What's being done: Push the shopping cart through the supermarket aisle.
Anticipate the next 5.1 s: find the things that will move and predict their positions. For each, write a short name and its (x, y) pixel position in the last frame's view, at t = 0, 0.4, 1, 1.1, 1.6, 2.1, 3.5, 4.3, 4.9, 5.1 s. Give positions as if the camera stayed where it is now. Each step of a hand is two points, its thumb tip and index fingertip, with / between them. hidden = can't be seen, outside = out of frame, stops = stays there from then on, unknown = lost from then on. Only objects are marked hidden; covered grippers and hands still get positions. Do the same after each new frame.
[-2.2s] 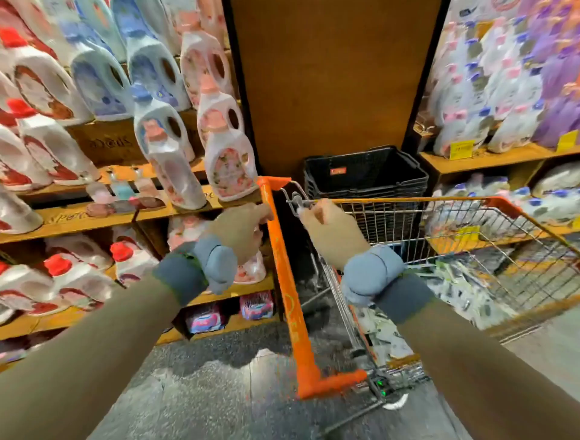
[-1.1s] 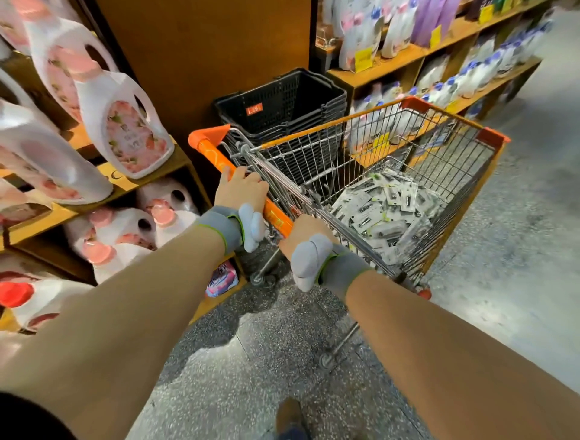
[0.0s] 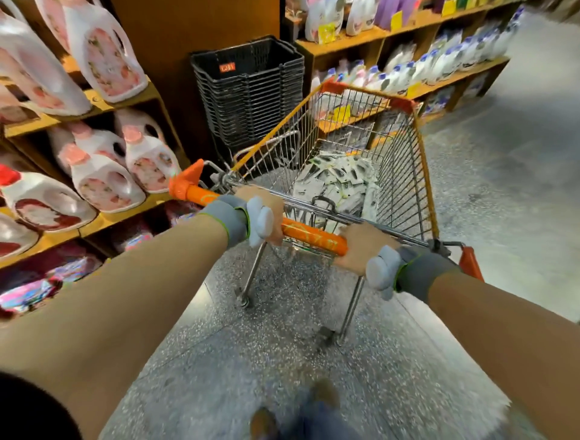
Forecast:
orange-trimmed wire shopping cart: (331, 186) (402, 228) (479, 305) (470, 314) (381, 355) (256, 414) outside hidden hidden hidden
left hand: (282, 236)/(275, 224) (359, 300)/(357, 299) outside outside outside outside outside unknown
right hand: (332, 256)/(344, 257) (420, 311)/(436, 311) (542, 394)/(569, 397) (542, 400)/(569, 404) (487, 422)/(511, 424) (375, 421)/(369, 405) outside unknown

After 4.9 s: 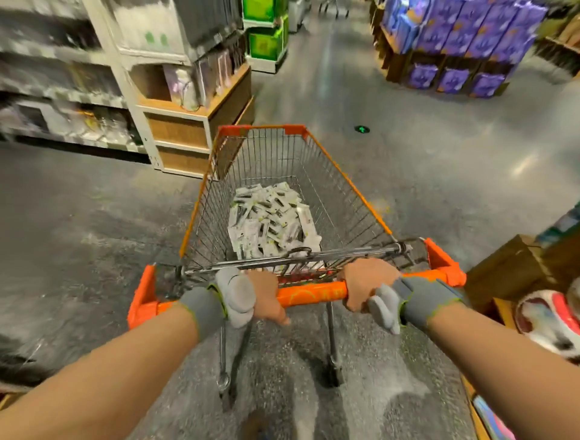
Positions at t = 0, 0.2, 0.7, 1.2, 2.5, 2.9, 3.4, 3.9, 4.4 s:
orange-trimmed wire shopping cart: (276, 218) (245, 186) (195, 136) (130, 108) outside outside outside outside outside
left hand: (293, 315)/(272, 304) (285, 267)/(263, 262) (246, 194)/(233, 196) (185, 147)/(171, 142) (15, 52)/(16, 62) outside unknown
right hand: (353, 302)/(354, 294) (332, 249)/(331, 240) (278, 170)/(278, 170) (203, 125)/(203, 126) (9, 29)/outside outside outside outside outside

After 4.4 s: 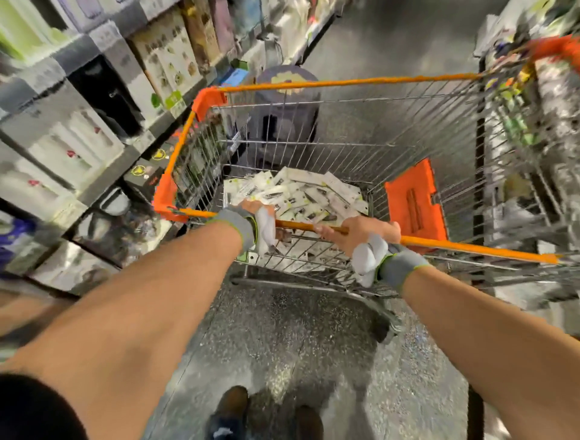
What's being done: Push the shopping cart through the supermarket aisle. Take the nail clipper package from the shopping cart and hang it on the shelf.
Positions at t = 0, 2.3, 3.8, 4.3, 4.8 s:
orange-trimmed wire shopping cart: (322, 186) (162, 222) (117, 236) stops
left hand: (276, 231)/(264, 224) (200, 308)/(181, 319) unknown
right hand: (309, 228)/(347, 243) (201, 240)/(240, 232) (157, 279)/(164, 262) (150, 248)/(158, 244) (143, 246)/(145, 247)

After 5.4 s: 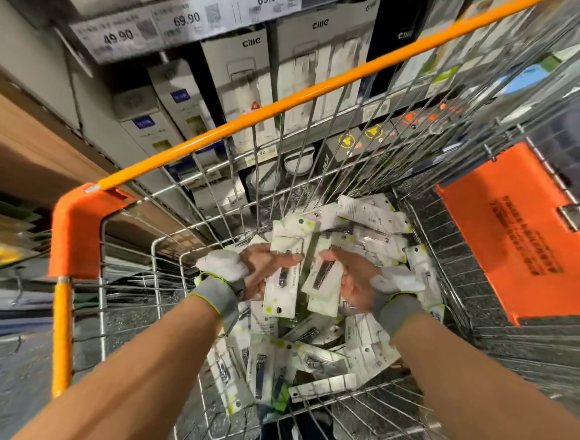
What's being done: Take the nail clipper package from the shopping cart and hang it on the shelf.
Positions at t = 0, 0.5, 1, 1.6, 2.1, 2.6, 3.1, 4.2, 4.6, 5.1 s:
nail clipper package: (283, 277) (282, 269) (285, 269) (295, 239) (270, 230) hidden hidden hidden hidden hidden
bunch of nail clipper packages: (326, 274) (336, 250) (335, 252) (353, 231) (383, 178) hidden hidden hidden hidden hidden
left hand: (298, 259)/(296, 257) (304, 243)/(296, 244) (292, 242)/(291, 243) (290, 247)/(272, 232) (250, 214)/(247, 191) unknown
right hand: (318, 254)/(316, 257) (336, 221)/(340, 230) (334, 225)/(335, 234) (353, 201)/(352, 214) (370, 128)/(353, 150) unknown

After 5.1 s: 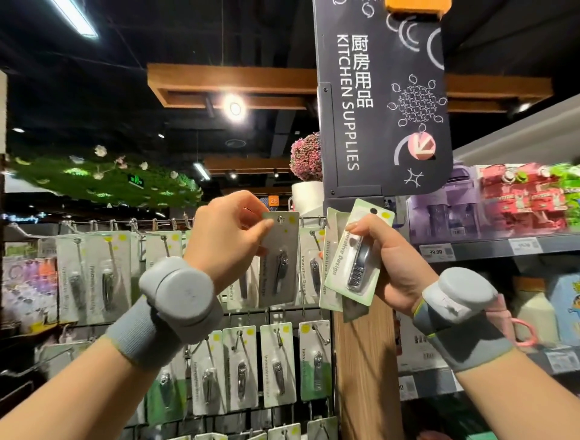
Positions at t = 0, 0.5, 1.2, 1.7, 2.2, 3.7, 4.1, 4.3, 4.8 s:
nail clipper package: (279, 259) (285, 273) hidden hidden hidden hidden hidden outside outside
bunch of nail clipper packages: (356, 257) (321, 263) outside outside hidden hidden hidden hidden hidden
left hand: (272, 219)/(271, 219) (274, 232)/(279, 234) outside outside unknown
right hand: (342, 230)/(347, 235) (310, 237)/(299, 239) (273, 437)/outside outside unknown

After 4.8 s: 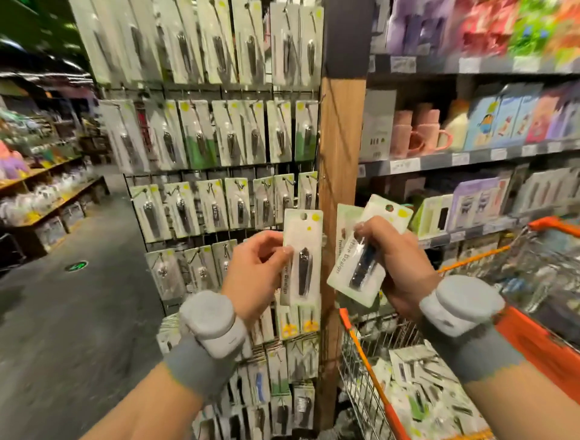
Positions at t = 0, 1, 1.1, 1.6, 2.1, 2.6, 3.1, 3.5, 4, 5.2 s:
nail clipper package: (302, 258) (255, 47) (255, 35) (251, 25) (253, 50) (248, 60) (248, 43) stops
bunch of nail clipper packages: (366, 254) (347, 33) (343, 27) (318, 14) (307, 13) (304, 18) (306, 18) (301, 15) outside (335, 129)
nail clipper package: hidden hidden hidden hidden hidden hidden hidden outside outside (238, 166)
left hand: (290, 245)/(296, 243) (246, 19)/outside (249, 7)/outside outside (245, 14)/outside (240, 21)/outside outside/(268, 9) outside/(278, 13) outside (233, 146)/(232, 139)
right hand: (351, 223)/(354, 230) (334, 8)/(344, 7) outside/(339, 2) outside outside outside outside outside outside (324, 102)/(324, 106)

